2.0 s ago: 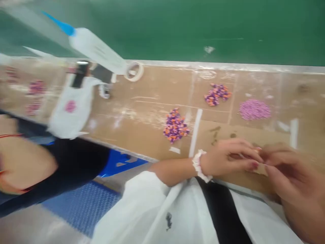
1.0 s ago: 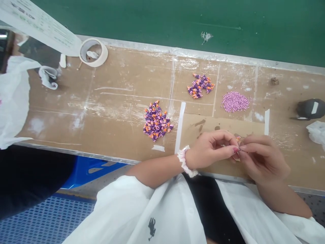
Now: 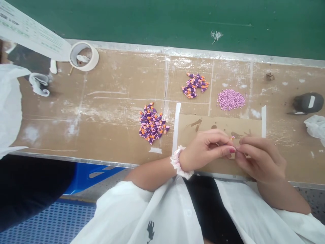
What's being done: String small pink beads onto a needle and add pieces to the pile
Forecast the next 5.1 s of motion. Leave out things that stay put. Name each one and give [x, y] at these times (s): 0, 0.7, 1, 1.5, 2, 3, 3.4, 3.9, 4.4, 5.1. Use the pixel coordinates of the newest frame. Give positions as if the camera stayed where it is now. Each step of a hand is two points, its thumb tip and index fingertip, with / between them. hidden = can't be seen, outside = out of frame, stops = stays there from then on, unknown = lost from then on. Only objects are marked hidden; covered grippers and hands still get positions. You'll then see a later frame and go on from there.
purple and orange figurine: [233, 140] [234, 140] [234, 140] [234, 142] [235, 142] [213, 125] [226, 140] [225, 142] [224, 140] hidden
thin needle: hidden hidden hidden hidden hidden [234, 137] [235, 147] [233, 148] [232, 145] [247, 128]
left hand: [238, 152]/[235, 154] [238, 151]/[238, 154] [238, 155]/[237, 153] [236, 157]/[236, 156] [236, 156]/[235, 154] [224, 130]/[218, 124] [232, 143]/[229, 140] [234, 147]/[229, 143] [234, 145]/[229, 141] [177, 110]/[177, 108]
right hand: [234, 149]/[235, 152] [237, 148]/[239, 153] [237, 150]/[239, 154] [237, 151]/[239, 156] [238, 151]/[241, 157] [235, 142]/[236, 146] [235, 147]/[238, 150] [233, 147]/[234, 153] [231, 146]/[231, 148] [245, 132]/[247, 131]

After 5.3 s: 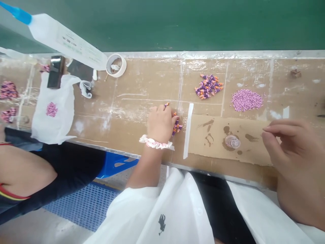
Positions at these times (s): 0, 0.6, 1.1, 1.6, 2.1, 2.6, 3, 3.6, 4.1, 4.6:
purple and orange figurine: hidden [210, 118] [232, 124] [235, 127] [238, 131] [237, 131] [238, 134] [239, 138] [240, 140] [227, 122]
thin needle: [264, 129] hidden hidden hidden [243, 135] [244, 136] [246, 137] hidden hidden [245, 136]
left hand: [175, 116]/[172, 117] [208, 118]/[203, 124] [243, 128]/[231, 132] [244, 131]/[238, 132] [249, 138]/[238, 138] [249, 138]/[241, 139] [247, 138]/[241, 140] [245, 141]/[241, 143] [244, 141]/[242, 143] [234, 125]/[233, 127]
right hand: [261, 133]/[264, 133] [247, 118]/[241, 112] [247, 113]/[245, 115] [251, 122]/[250, 125] [244, 136]/[243, 137] [244, 139]/[247, 137] [248, 141]/[261, 145] [246, 143]/[254, 142] [246, 143]/[255, 136] [248, 144]/[250, 140]

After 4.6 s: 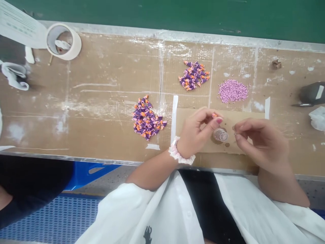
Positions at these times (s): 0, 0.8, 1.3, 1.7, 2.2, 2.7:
purple and orange figurine: [215, 117] [211, 114] [228, 130] [229, 133] [230, 137] [199, 73]
thin needle: [233, 129] [225, 137] [234, 131] [234, 135] [233, 141] [254, 122]
left hand: [223, 119]/[222, 121] [220, 114]/[216, 120] [236, 128]/[229, 132] [236, 130]/[229, 134] [240, 137]/[228, 137] [203, 70]/[203, 75]
right hand: [236, 137]/[239, 134] [232, 140]/[229, 142] [237, 139]/[245, 142] [234, 142]/[243, 147] [234, 142]/[236, 152] [249, 130]/[257, 130]

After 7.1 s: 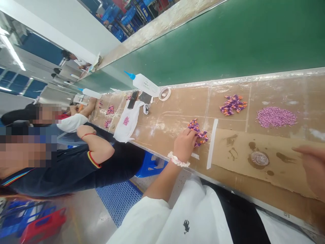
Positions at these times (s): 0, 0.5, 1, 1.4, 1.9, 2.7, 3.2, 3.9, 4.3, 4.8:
purple and orange figurine: hidden [276, 162] [244, 134] [241, 129] [263, 149] [256, 148] [259, 151] [260, 152] [260, 155] [263, 159]
left hand: [195, 136]/[197, 137] [283, 166]/[283, 172] [247, 135]/[257, 143] [246, 131]/[249, 136] [273, 154]/[273, 159] [269, 156]/[265, 158] [273, 162]/[270, 163] [273, 160]/[266, 163] [273, 161]/[268, 162] [273, 164]/[271, 162]

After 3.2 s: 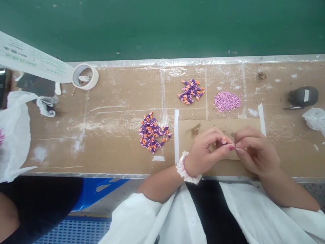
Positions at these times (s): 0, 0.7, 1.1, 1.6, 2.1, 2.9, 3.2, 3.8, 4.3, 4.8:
purple and orange figurine: [224, 141] [224, 141] [225, 145] [228, 147] [228, 147] [202, 122] [199, 121] [203, 123] [207, 124] [221, 134]
thin needle: hidden hidden hidden hidden hidden [232, 139] [229, 145] [227, 143] [226, 132] [226, 137]
left hand: [237, 150]/[234, 151] [236, 147]/[230, 151] [236, 148]/[232, 150] [236, 150]/[234, 149] [235, 148]/[235, 148] [206, 123]/[218, 126] [201, 122]/[213, 132] [208, 124]/[212, 119] [216, 122]/[211, 127] [228, 130]/[218, 137]
right hand: [235, 147]/[236, 151] [236, 148]/[248, 154] [235, 148]/[247, 150] [236, 147]/[245, 148] [236, 148]/[243, 148] [235, 145]/[234, 140] [231, 148]/[229, 142] [228, 145]/[227, 140] [226, 134]/[238, 130] [228, 140]/[235, 138]

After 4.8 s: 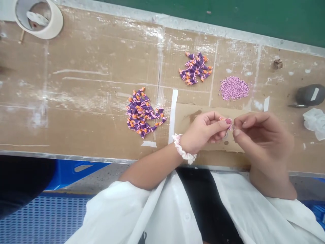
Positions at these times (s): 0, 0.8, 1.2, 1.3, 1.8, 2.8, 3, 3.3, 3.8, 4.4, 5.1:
purple and orange figurine: hidden hidden hidden hidden hidden hidden hidden [164, 114] [232, 115] [235, 121] [229, 120]
left hand: [239, 121]/[222, 128] [242, 124]/[222, 129] [245, 127]/[223, 129] [245, 129]/[224, 130] [245, 131]/[225, 131] [175, 88]/[173, 84] [162, 112]/[158, 115] [163, 110]/[160, 115] [232, 118]/[229, 117] [235, 124]/[232, 119] [236, 122]/[225, 124]
right hand: [234, 131]/[245, 130] [233, 135]/[239, 133] [233, 137]/[238, 134] [234, 137]/[240, 135] [234, 137]/[242, 136] [246, 115]/[254, 114] [245, 114]/[253, 113] [246, 110]/[252, 112] [230, 121]/[231, 113] [234, 127]/[238, 123] [250, 99]/[246, 98]

